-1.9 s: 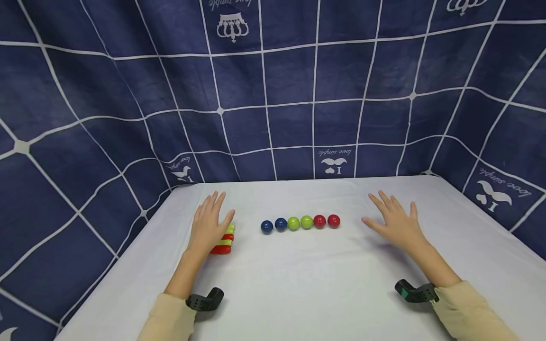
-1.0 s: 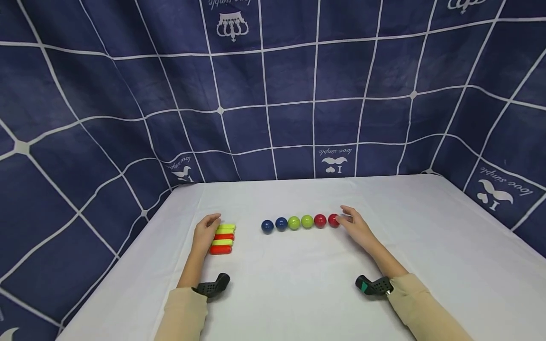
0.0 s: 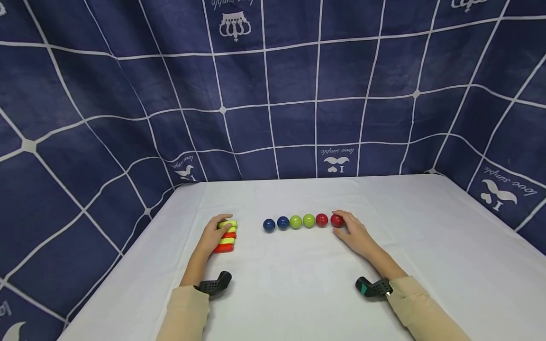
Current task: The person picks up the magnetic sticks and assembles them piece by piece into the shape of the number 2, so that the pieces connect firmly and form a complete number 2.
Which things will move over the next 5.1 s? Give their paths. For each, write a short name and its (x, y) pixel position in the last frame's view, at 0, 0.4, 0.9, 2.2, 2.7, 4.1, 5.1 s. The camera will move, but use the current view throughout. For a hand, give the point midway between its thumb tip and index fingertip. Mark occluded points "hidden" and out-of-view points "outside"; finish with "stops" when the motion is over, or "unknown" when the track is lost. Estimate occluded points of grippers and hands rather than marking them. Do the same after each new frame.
red magnetic ball: (336, 221) (339, 223) (340, 223) (319, 233) (316, 238) (320, 241) (320, 241)
yellow magnetic stick: (228, 224) (226, 222) (255, 214) (298, 237) (300, 240) (303, 244) (303, 244)
left hand: (225, 222) (223, 219) (255, 211) (294, 238) (296, 239) (269, 222) (273, 230)
right hand: (332, 223) (335, 225) (335, 224) (313, 233) (309, 239) (308, 246) (308, 247)

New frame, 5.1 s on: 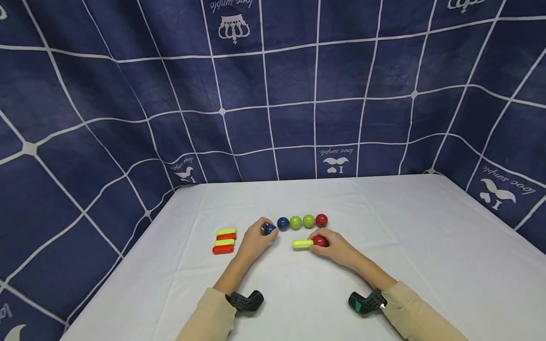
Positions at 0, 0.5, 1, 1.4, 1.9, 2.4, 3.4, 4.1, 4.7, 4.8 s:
blue magnetic ball: (269, 229) (281, 236) stops
yellow magnetic stick: (226, 231) (226, 231) (226, 231) (226, 231) (226, 231) (226, 231) (226, 231) (226, 230) (240, 225) (246, 224)
left hand: (273, 231) (283, 236) (286, 243) (287, 241) (287, 242) (281, 235) (223, 231) (226, 230) (240, 226) (246, 226)

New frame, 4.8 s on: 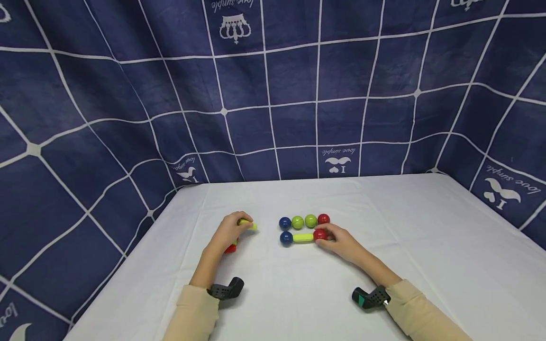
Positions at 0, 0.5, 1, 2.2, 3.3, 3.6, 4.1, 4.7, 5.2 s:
yellow magnetic stick: (247, 224) (256, 236) (258, 234) (322, 255) stops
left hand: (248, 226) (258, 240) (255, 239) (323, 263) (323, 256) (317, 251) (289, 225) (283, 222) (280, 223)

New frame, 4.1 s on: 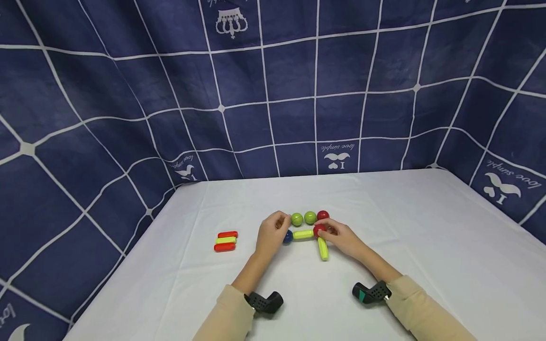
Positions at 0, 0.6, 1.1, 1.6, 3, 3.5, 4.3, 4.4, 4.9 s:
blue magnetic ball: (284, 220) (283, 220) (280, 221) (277, 219) (331, 269) (330, 267) stops
left hand: (288, 222) (283, 219) (279, 221) (276, 218) (338, 277) (336, 275) (331, 270) stops
right hand: (314, 231) (315, 233) (315, 240) (312, 253) (317, 248) (316, 249) (316, 249) (316, 248) (319, 251)

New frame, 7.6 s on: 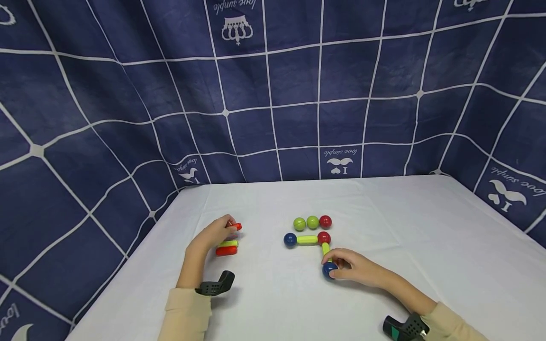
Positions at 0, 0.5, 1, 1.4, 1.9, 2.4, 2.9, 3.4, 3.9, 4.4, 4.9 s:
red magnetic stick: (235, 226) (274, 230) (305, 267) (321, 282) (317, 278) (313, 273) stops
left hand: (231, 232) (275, 236) (305, 275) (320, 290) (317, 285) (314, 279) (314, 279) (313, 277) (299, 245) (284, 228) (288, 225)

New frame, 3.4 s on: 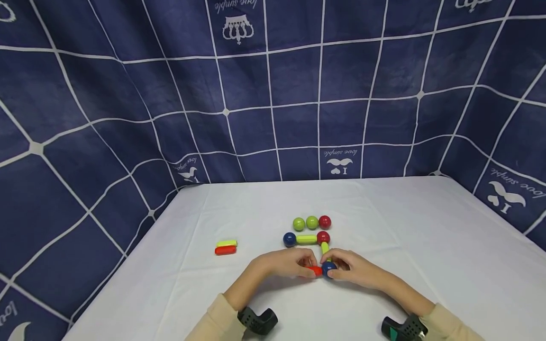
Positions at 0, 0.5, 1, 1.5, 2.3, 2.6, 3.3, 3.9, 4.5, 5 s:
green magnetic ball: (299, 224) (299, 224) (299, 224) (299, 224) (298, 224) (293, 221) (292, 259) (291, 269) stops
left hand: (312, 277) (298, 245) (284, 228) (287, 225) (298, 225) (293, 222) (295, 262) (295, 274) (297, 280) (300, 283)

